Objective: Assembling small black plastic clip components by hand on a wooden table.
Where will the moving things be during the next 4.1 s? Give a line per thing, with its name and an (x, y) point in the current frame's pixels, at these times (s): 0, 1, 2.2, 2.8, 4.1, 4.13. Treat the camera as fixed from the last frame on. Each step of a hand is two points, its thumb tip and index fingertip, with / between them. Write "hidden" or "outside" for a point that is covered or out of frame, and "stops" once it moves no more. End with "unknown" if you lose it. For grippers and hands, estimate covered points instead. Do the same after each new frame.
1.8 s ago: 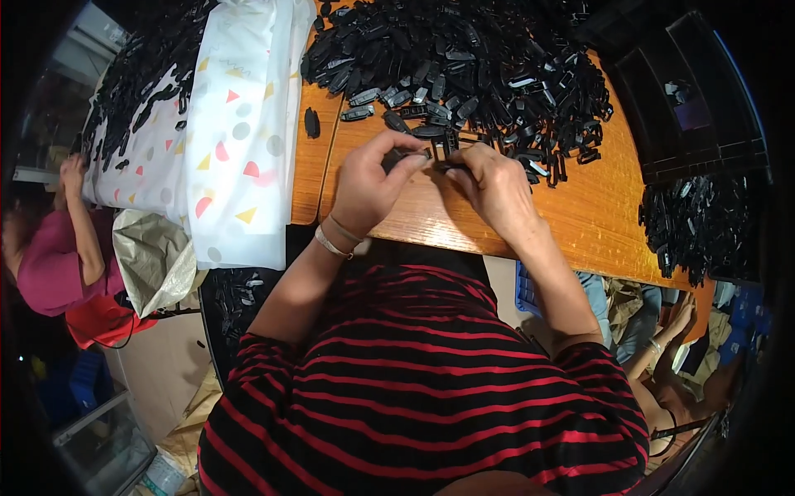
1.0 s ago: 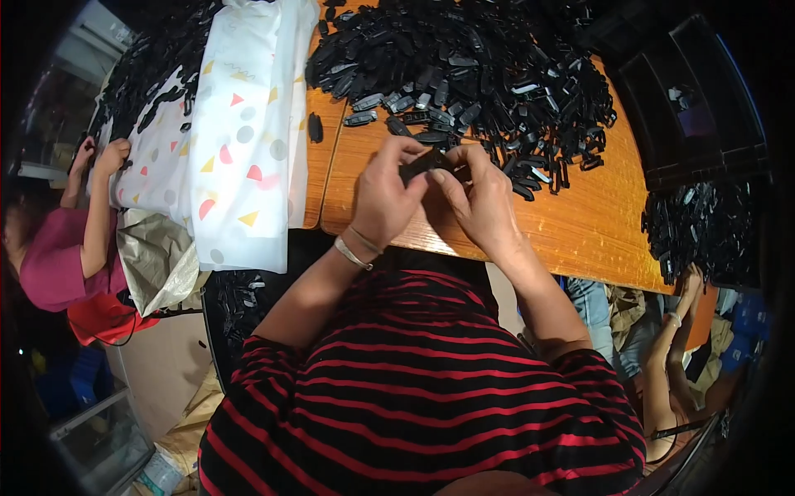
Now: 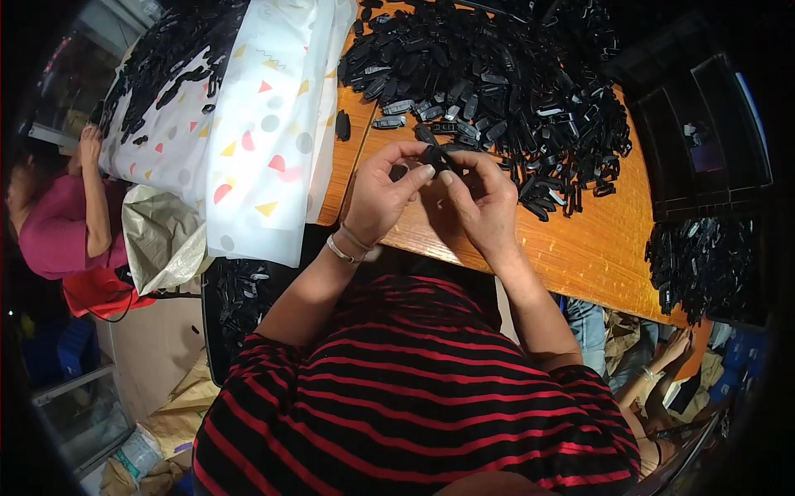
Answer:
black oval clip cover: (430, 159) (367, 236) hidden hidden hidden hidden
black oval clip cover: (343, 125) (343, 125) (354, 140) (416, 169) hidden hidden
black slotted clip frame: hidden (468, 171) (457, 182) (438, 168) hidden hidden
left hand: (428, 169)/(430, 151) (359, 213)/(369, 234) (347, 143)/(343, 133) (413, 172)/(418, 153) (422, 168)/(426, 184) (421, 158)/(423, 171)
right hand: (446, 173)/(450, 157) (373, 243)/(378, 208) (463, 192)/(464, 172) (437, 181)/(439, 161) (440, 201)/(454, 182) (452, 194)/(466, 176)

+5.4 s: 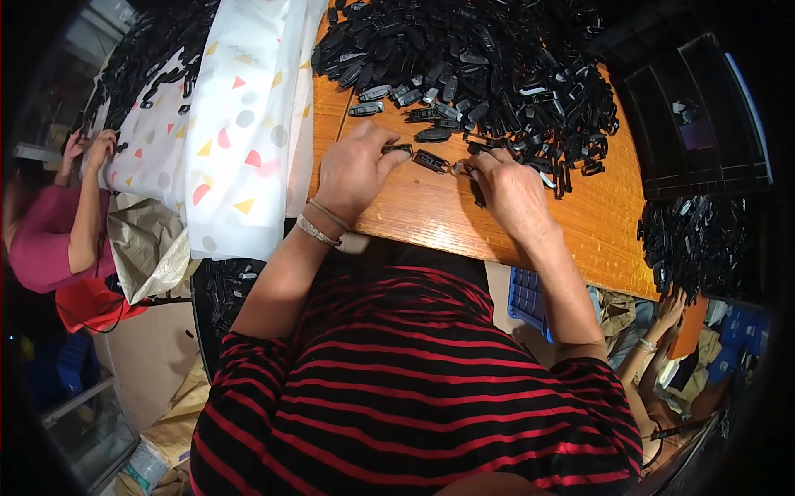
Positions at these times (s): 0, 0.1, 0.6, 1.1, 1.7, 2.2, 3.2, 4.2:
black oval clip cover: (396, 149) (399, 151) (406, 144) (419, 148) (421, 152) (403, 198) hidden hidden
black slotted clip frame: (470, 174) (463, 180) (459, 149) (438, 147) (440, 159) hidden hidden hidden
black slotted clip frame: hidden hidden hidden hidden hidden (492, 191) (474, 189) (457, 167)
left hand: (398, 152)/(396, 139) (402, 155)/(396, 140) (408, 151)/(411, 133) (414, 158)/(417, 140) (415, 163)/(421, 146) (398, 176)/(411, 188) (427, 169)/(421, 155) (425, 175)/(427, 155)
right hand: (478, 175)/(479, 167) (473, 179)/(474, 167) (461, 161)/(467, 144) (434, 162)/(442, 145) (435, 170)/(441, 153) (388, 215)/(404, 175) (483, 197)/(477, 178) (455, 179)/(461, 163)

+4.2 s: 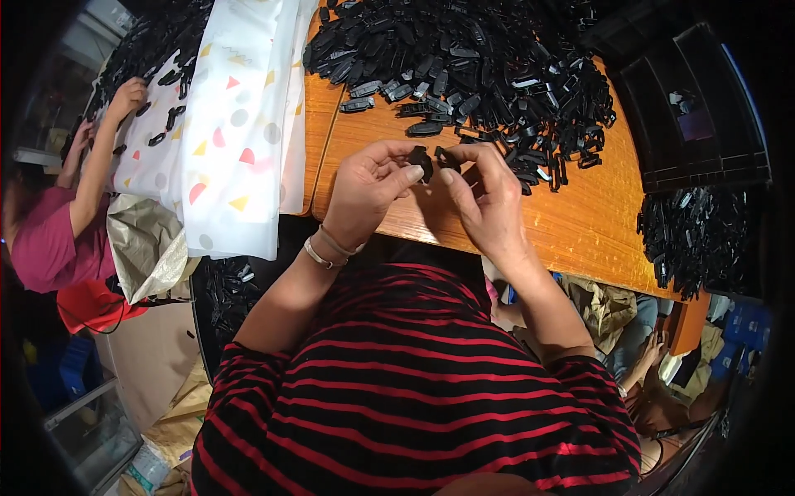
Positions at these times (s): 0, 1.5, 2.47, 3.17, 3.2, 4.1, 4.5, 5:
black oval clip cover: (424, 128) (422, 130) (417, 140) (414, 145) (414, 145) hidden hidden hidden
black slotted clip frame: hidden (463, 152) (444, 139) (431, 151) (431, 152) hidden hidden hidden
black slotted clip frame: hidden hidden hidden hidden hidden hidden (467, 145) (457, 132)
left hand: (416, 169)/(419, 150) (416, 130)/(413, 125) (415, 145)/(418, 128) (414, 152)/(419, 138) (413, 153)/(418, 139) (444, 129)/(434, 127) (434, 142)/(424, 123) (440, 158)/(439, 141)
right hand: (447, 173)/(453, 157) (471, 161)/(478, 151) (443, 151)/(447, 128) (431, 164)/(436, 149) (430, 165)/(436, 149) (470, 150)/(479, 132) (467, 157)/(481, 150) (445, 140)/(458, 143)

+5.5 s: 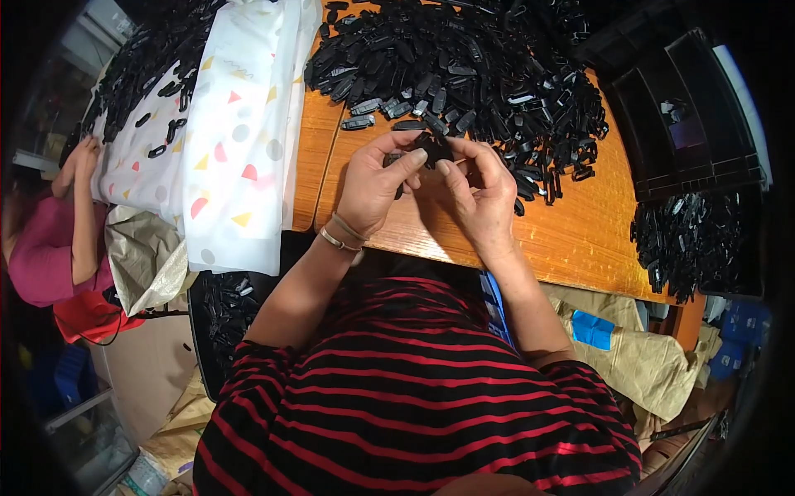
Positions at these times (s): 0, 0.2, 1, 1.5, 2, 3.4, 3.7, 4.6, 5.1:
black oval clip cover: (422, 149) (423, 149) (390, 200) hidden hidden hidden hidden hidden hidden
black oval clip cover: (409, 125) (409, 125) (409, 125) (409, 125) (410, 127) (409, 147) (409, 152) hidden hidden
black slotted clip frame: hidden hidden hidden (506, 191) (452, 181) (429, 146) (428, 159) hidden hidden
black slotted clip frame: hidden hidden hidden hidden hidden hidden hidden (498, 161) (478, 169)
left hand: (421, 154)/(425, 137) (420, 157)/(423, 140) (382, 177)/(399, 192) (246, 296)/(240, 295) (403, 140)/(397, 127) (405, 156)/(407, 138) (406, 162)/(409, 143) (439, 136)/(434, 133) (427, 146)/(426, 134)
right hand: (442, 163)/(450, 141) (437, 168)/(442, 147) (384, 220)/(401, 179) (508, 199)/(516, 191) (446, 190)/(465, 186) (427, 158)/(433, 137) (423, 166)/(428, 148) (493, 173)/(503, 161) (475, 174)/(486, 170)

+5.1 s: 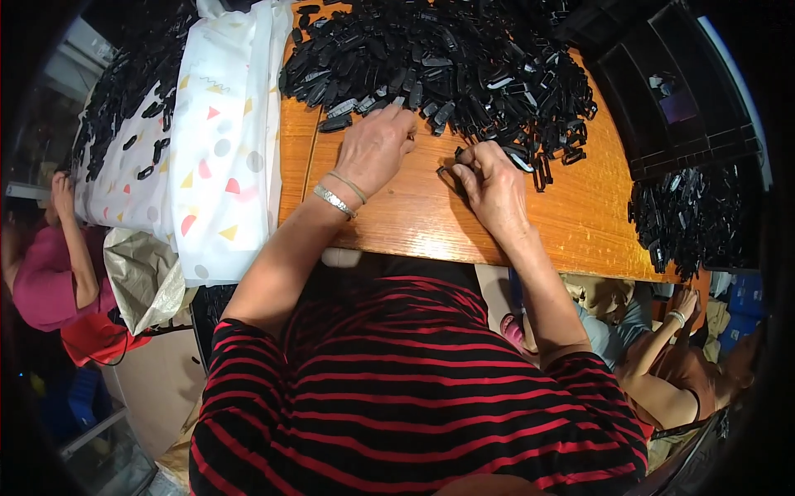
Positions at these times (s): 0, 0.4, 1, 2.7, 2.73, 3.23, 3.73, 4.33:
black oval clip cover: hidden (410, 146) (409, 154) (400, 193) (401, 193) hidden hidden hidden
black slotted clip frame: (461, 161) (440, 144) (426, 159) hidden hidden hidden hidden hidden
black oval clip cover: (335, 123) (335, 123) (335, 123) (335, 123) (335, 123) (340, 121) (355, 135) (391, 154)
black slotted clip frame: hidden hidden hidden (453, 182) (453, 182) (446, 178) (438, 185) (406, 159)
left hand: (408, 143)/(405, 131) (412, 150)/(414, 130) (405, 155)/(418, 142) (395, 170)/(407, 189) (396, 168)/(409, 187) (341, 128)/(331, 118) (357, 143)/(352, 133) (389, 166)/(393, 146)
right hand: (459, 166)/(470, 161) (441, 154)/(443, 133) (420, 175)/(416, 142) (385, 203)/(401, 174) (386, 201)/(402, 171) (454, 188)/(457, 170) (444, 188)/(448, 177) (406, 170)/(411, 154)

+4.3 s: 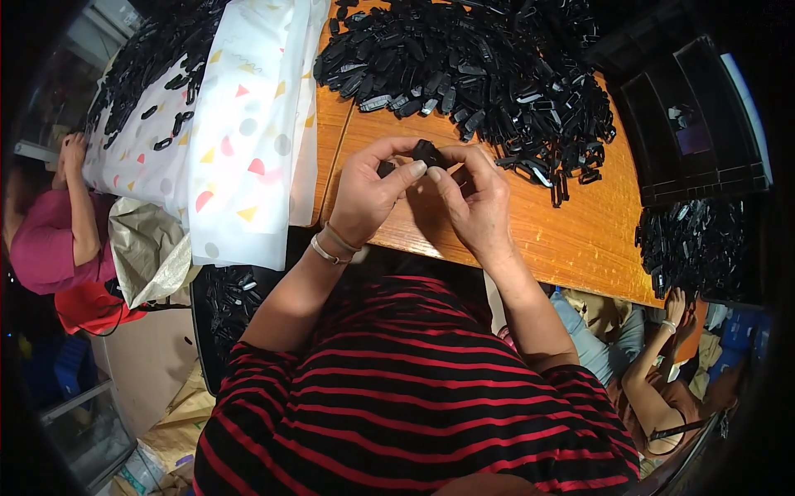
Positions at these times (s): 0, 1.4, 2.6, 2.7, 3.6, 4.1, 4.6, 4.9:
black oval clip cover: hidden hidden (408, 140) (416, 143) (415, 170) hidden hidden hidden
black slotted clip frame: hidden (502, 165) (438, 188) (448, 165) hidden hidden hidden hidden
black slotted clip frame: hidden hidden (490, 159) (490, 159) (490, 159) (479, 157) (471, 168) (453, 165)
black oval clip cover: hidden hidden hidden hidden (408, 112) (410, 119) (410, 126) (402, 133)
left hand: (419, 165)/(423, 145) (320, 240)/(318, 233) (408, 145)/(409, 130) (415, 150)/(417, 131) (417, 167)/(428, 169) (409, 122)/(403, 121) (389, 122)/(408, 115) (390, 128)/(405, 119)
right hand: (434, 170)/(441, 155) (509, 169)/(512, 157) (454, 193)/(452, 177) (451, 179)/(452, 162) (411, 190)/(435, 160) (473, 178)/(475, 160) (482, 176)/(474, 163) (460, 180)/(453, 161)

